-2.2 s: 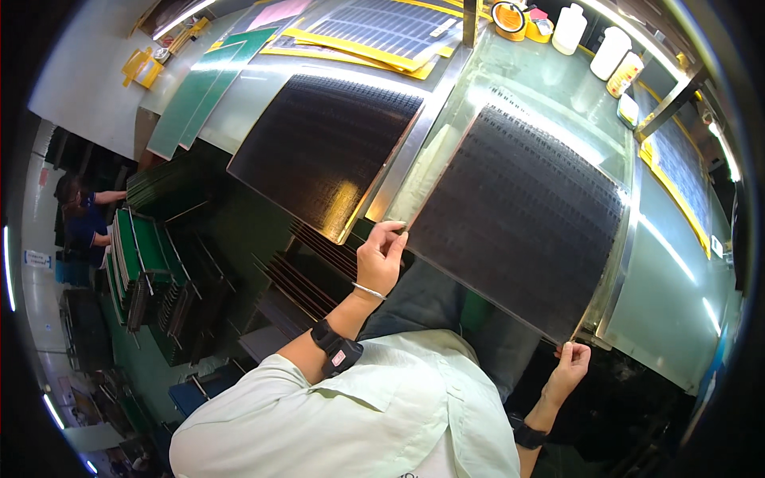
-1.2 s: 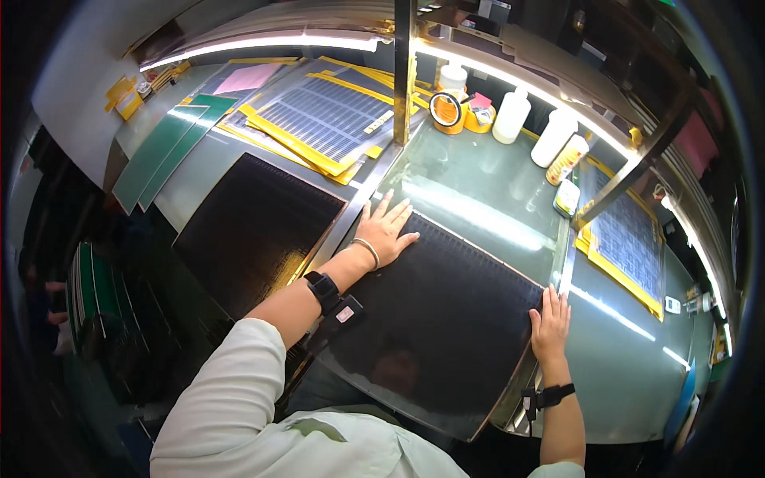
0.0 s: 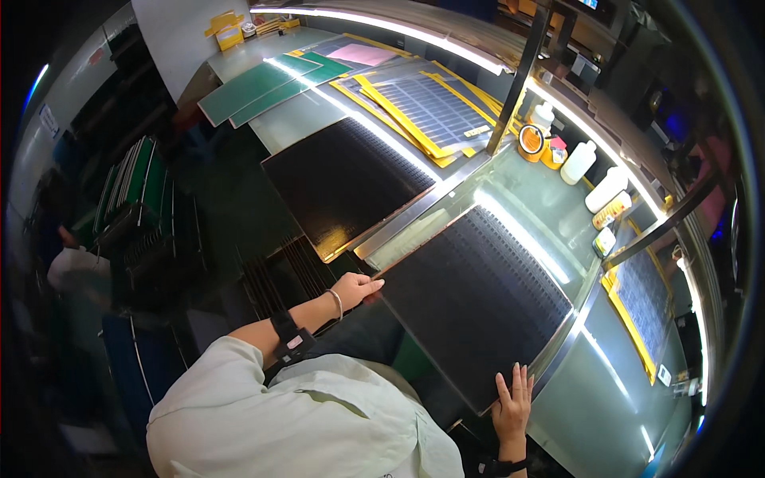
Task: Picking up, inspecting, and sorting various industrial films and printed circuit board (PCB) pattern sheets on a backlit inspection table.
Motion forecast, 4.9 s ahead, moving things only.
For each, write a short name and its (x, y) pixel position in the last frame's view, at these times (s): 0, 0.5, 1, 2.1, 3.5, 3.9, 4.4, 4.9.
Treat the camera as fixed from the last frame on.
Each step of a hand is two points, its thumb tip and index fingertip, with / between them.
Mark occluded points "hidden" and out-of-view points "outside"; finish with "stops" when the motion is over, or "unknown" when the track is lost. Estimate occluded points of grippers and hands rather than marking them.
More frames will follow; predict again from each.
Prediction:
black circuit panel: (475, 305) (559, 217) (507, 310) (450, 290) stops
black circuit panel: (347, 183) (347, 183) (354, 181) (376, 117) (201, 242) (241, 273) (270, 277) (275, 276)
clear film with dense black pattern: hidden hidden hidden hidden (201, 240) (498, 331) (506, 347) (502, 341)
left hand: (380, 281)/(374, 292) (343, 131)/(351, 166) (306, 207)/(322, 223) (265, 178)/(307, 168) (178, 264)/(182, 261) (240, 289)/(236, 283) (277, 298)/(268, 290) (282, 297)/(274, 290)
right hand: (500, 400)/(501, 377) (671, 263)/(660, 267) (594, 328)/(576, 328) (419, 177)/(441, 155) unknown

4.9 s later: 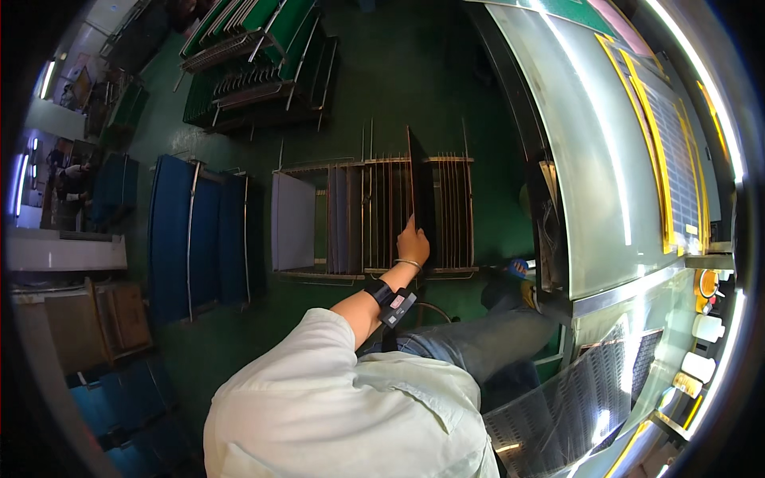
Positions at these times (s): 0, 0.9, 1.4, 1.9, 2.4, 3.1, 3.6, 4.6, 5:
black circuit panel: (610, 388) (610, 388) (610, 388) (610, 388) (610, 388) (610, 388) (610, 388) (612, 422) (603, 408)
clear film with dense black pattern: (564, 412) (545, 401) (593, 413) (594, 407) (595, 406) (595, 404) (597, 401) (599, 403) (591, 393)
left hand: (419, 231)/(412, 214) (496, 266)/(484, 274) (585, 351)/(589, 346) (581, 338)/(586, 335) (580, 337)/(585, 333) (578, 340)/(586, 332) (577, 349)/(587, 345) (570, 348)/(582, 351) (616, 347)/(635, 338)
right hand: (569, 448)/(569, 446) outside outside (505, 469)/(501, 472) (511, 469)/(507, 472) (510, 468)/(506, 471) (515, 472)/(510, 475) (541, 465)/(561, 462) (600, 433)/(612, 432)

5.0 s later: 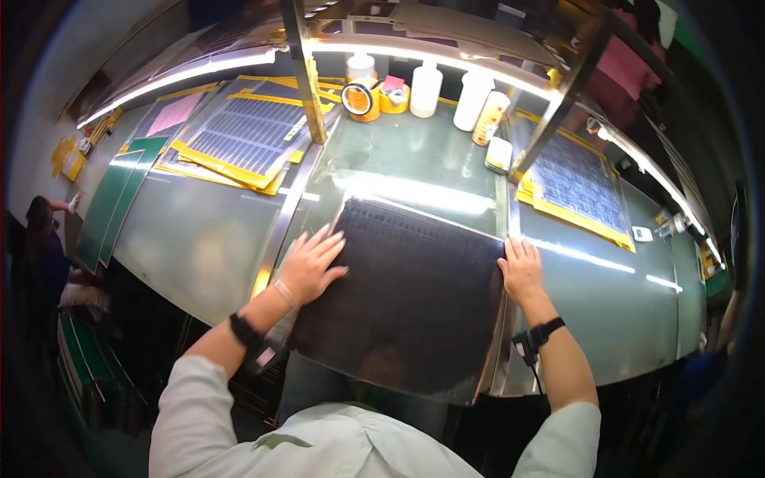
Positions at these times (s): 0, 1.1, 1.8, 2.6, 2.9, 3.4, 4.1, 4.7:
black circuit panel: (406, 296) (407, 290) (436, 187) hidden hidden hidden hidden hidden
pale blue copper-edged panel: hidden hidden hidden (185, 60) (177, 138) (191, 258) (191, 251) (191, 251)
pale blue copper-edged panel: hidden hidden hidden hidden hidden (208, 462) (219, 449) (213, 447)
left hand: (341, 272)/(343, 244) (302, 333)/(285, 298) (277, 330)/(313, 284) (258, 317)/(234, 294) (257, 312)/(230, 291) (247, 385)/(223, 383) (242, 458)/(245, 460) (234, 462)/(236, 460)
right hand: (502, 263)/(510, 241) (476, 384)/(463, 382) (498, 372)/(499, 334) (229, 37)/(229, 23) (248, 58)/(238, 53) (280, 220)/(258, 224) (327, 312)/(317, 291) (331, 333)/(331, 315)

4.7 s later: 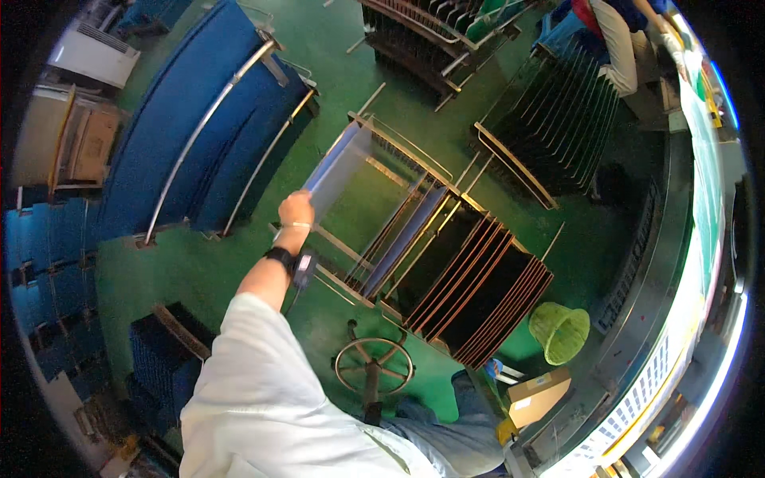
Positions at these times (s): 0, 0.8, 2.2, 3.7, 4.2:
pale blue copper-edged panel: (628, 412) (628, 412) (607, 417) (611, 435) (601, 436)
pale blue copper-edged panel: (335, 171) (577, 313) outside stops
left hand: (305, 197)/(308, 197) (422, 317)/(417, 316) (569, 434)/(595, 418) (584, 419)/(583, 414) (574, 402)/(572, 412)
right hand: outside/(500, 474) (530, 442)/(557, 415) outside outside (505, 458)/(533, 455)

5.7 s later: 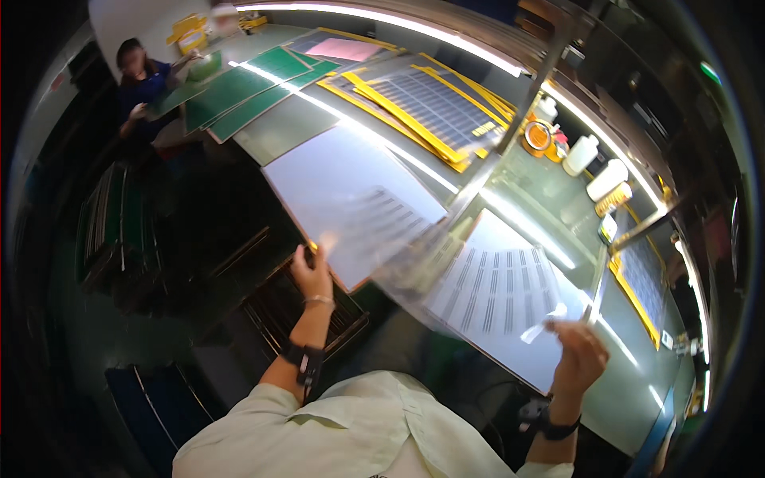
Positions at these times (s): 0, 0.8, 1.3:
pale blue copper-edged panel: (349, 203) (371, 202) (371, 202)
clear film with dotted stripes: (454, 269) (511, 316) (522, 304)
left hand: (318, 249)/(317, 249) (459, 232)/(460, 233) (492, 216)/(492, 217)
right hand: (563, 332)/(561, 329) (537, 399)/(537, 396) (540, 394)/(540, 400)

